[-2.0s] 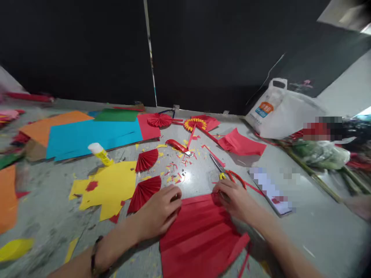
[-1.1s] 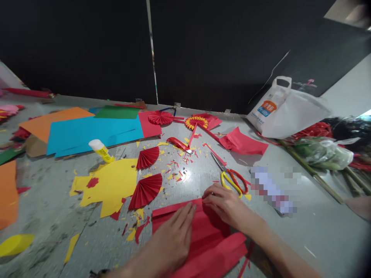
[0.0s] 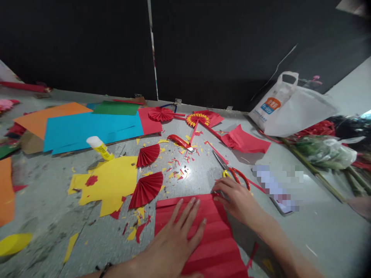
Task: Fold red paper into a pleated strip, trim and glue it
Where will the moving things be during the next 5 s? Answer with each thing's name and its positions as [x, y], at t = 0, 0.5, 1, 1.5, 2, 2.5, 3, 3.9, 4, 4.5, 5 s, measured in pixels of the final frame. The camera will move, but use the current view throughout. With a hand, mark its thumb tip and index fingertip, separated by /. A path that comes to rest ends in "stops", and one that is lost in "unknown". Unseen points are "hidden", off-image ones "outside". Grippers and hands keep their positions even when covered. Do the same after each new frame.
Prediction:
creased red paper sheet: [197, 238] [197, 236] [194, 235] [194, 235] [194, 234] [194, 235] [194, 235] [186, 237] stops
left hand: [202, 275]/[205, 221] [198, 273]/[206, 220] [194, 264]/[183, 215] [200, 255]/[184, 203] [193, 254]/[200, 211] [199, 273]/[208, 209] [200, 274]/[207, 210] [194, 253]/[207, 224] [193, 255]/[207, 228] [191, 260]/[207, 228] [197, 265]/[207, 227]
right hand: [217, 193]/[213, 194] [216, 196]/[208, 198] [206, 209]/[198, 201] [217, 217]/[209, 200] [220, 220]/[213, 199] [224, 221]/[213, 200] [211, 219]/[210, 193] [214, 228]/[209, 204] [216, 228]/[209, 204] [216, 229]/[209, 202] [214, 224]/[212, 197]

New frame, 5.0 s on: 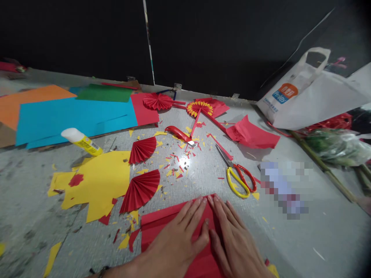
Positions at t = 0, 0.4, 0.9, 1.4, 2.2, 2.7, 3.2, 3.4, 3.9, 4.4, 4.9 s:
left hand: [197, 266]/[207, 227] [196, 266]/[207, 224] [210, 276]/[201, 215] [216, 259]/[206, 211] [192, 247]/[175, 206] [174, 248]/[174, 216] [206, 255]/[208, 208] [204, 256]/[208, 208] [201, 256]/[209, 208] [202, 254]/[208, 207] [204, 254]/[209, 209]

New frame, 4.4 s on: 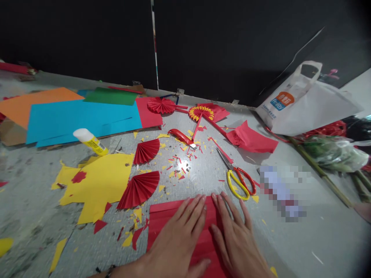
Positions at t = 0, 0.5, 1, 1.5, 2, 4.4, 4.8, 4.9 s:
left hand: [202, 255]/[209, 209] [204, 255]/[210, 210] [206, 262]/[184, 211] [180, 238]/[165, 211] [186, 235]/[174, 201] [189, 224]/[184, 199] [177, 227]/[168, 206] [177, 227]/[167, 206]
right hand: [217, 223]/[215, 198] [219, 228]/[219, 201] [214, 226]/[216, 200] [213, 226]/[216, 199] [217, 223]/[222, 197] [213, 224]/[206, 201] stops

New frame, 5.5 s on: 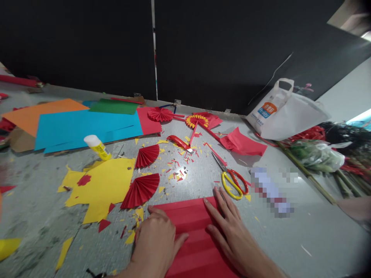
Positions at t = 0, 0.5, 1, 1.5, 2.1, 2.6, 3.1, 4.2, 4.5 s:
right hand: [211, 222]/[203, 200] [186, 224]/[174, 208] [183, 225]/[176, 209] [190, 222]/[181, 210] [186, 226]/[178, 209] [186, 225]/[178, 208] [186, 227]/[178, 209] stops

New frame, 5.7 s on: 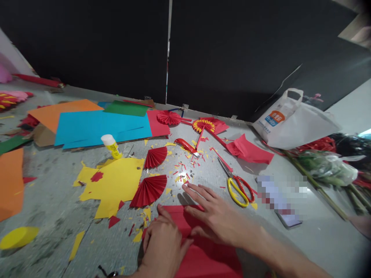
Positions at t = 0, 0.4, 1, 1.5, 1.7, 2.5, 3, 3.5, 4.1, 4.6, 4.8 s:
creased red paper sheet: [192, 242] [192, 242] [192, 242] [192, 243] [193, 242] [192, 241] [192, 242] [195, 244] [200, 244] stops
left hand: [182, 235]/[166, 211] [180, 236]/[166, 212] [182, 236]/[166, 212] [181, 236]/[167, 212] [181, 237]/[166, 213] [181, 237]/[165, 214] [176, 241]/[170, 222] [171, 208]/[176, 215] [172, 210]/[179, 213] [172, 205]/[173, 211] [171, 202]/[173, 209]
right hand: [191, 231]/[184, 211] [190, 233]/[182, 210] [190, 233]/[183, 211] [193, 231]/[187, 212] [198, 226]/[189, 205] [201, 213]/[194, 211] [196, 213]/[190, 202] [202, 208]/[197, 212] [204, 209]/[197, 212] [205, 206]/[197, 204] [206, 203]/[200, 207]

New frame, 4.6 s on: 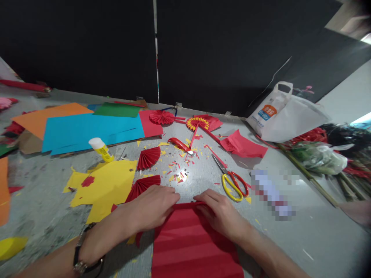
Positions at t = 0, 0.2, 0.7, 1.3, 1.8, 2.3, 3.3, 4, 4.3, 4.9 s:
creased red paper sheet: [194, 241] [194, 241] [192, 238] [189, 239] [188, 238] [187, 236] [188, 238] [189, 237] [177, 238] [176, 237]
left hand: [167, 205]/[169, 211] [166, 202]/[168, 209] [163, 214]/[168, 212] [164, 207]/[169, 213] [159, 207]/[167, 213] [184, 243]/[172, 213] [188, 252]/[181, 210] [209, 237]/[195, 207] [201, 243]/[193, 210] [202, 255]/[206, 218]
right hand: [199, 204]/[192, 202] [201, 201]/[195, 206] [205, 212]/[194, 207] [193, 204]/[190, 207] [189, 215]/[183, 210] [190, 215]/[184, 211] [202, 219]/[192, 212] [227, 213]/[213, 206] [221, 235]/[206, 222] [217, 245]/[204, 229]

